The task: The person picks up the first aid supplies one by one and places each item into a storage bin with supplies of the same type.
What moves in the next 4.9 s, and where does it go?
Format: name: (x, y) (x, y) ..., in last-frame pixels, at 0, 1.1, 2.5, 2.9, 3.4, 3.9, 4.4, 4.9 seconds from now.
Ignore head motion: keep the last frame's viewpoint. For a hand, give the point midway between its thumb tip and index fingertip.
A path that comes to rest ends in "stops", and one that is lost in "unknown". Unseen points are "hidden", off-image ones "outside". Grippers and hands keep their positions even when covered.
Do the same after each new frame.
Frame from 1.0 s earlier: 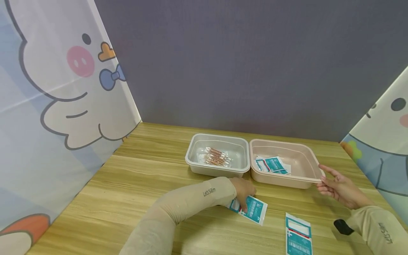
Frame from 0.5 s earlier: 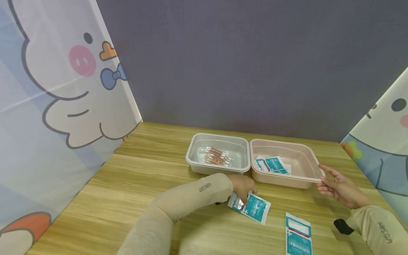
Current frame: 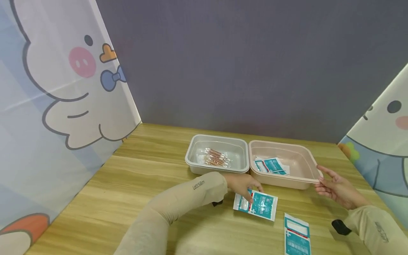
teal and white gauze packet: (256, 204) (262, 187) (269, 162) (271, 156) (271, 153) (273, 152) (271, 154) (274, 167)
left hand: (260, 204) (269, 186) (272, 156) (272, 151) (271, 150) (270, 150) (270, 149) (280, 152)

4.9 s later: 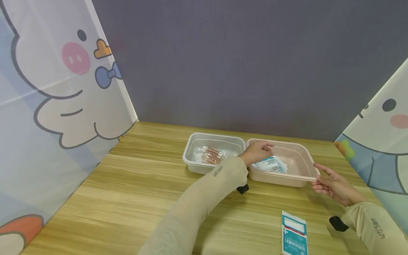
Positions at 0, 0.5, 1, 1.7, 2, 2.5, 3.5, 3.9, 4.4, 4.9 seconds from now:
teal and white gauze packet: (295, 235) (295, 235) (295, 235) (295, 235) (294, 236) (295, 237) (290, 233) (291, 235) (292, 230) (279, 200)
left hand: (278, 151) (302, 166) (321, 187) (316, 231) (307, 231) (311, 241) (295, 236) (293, 231) (291, 227) (275, 200)

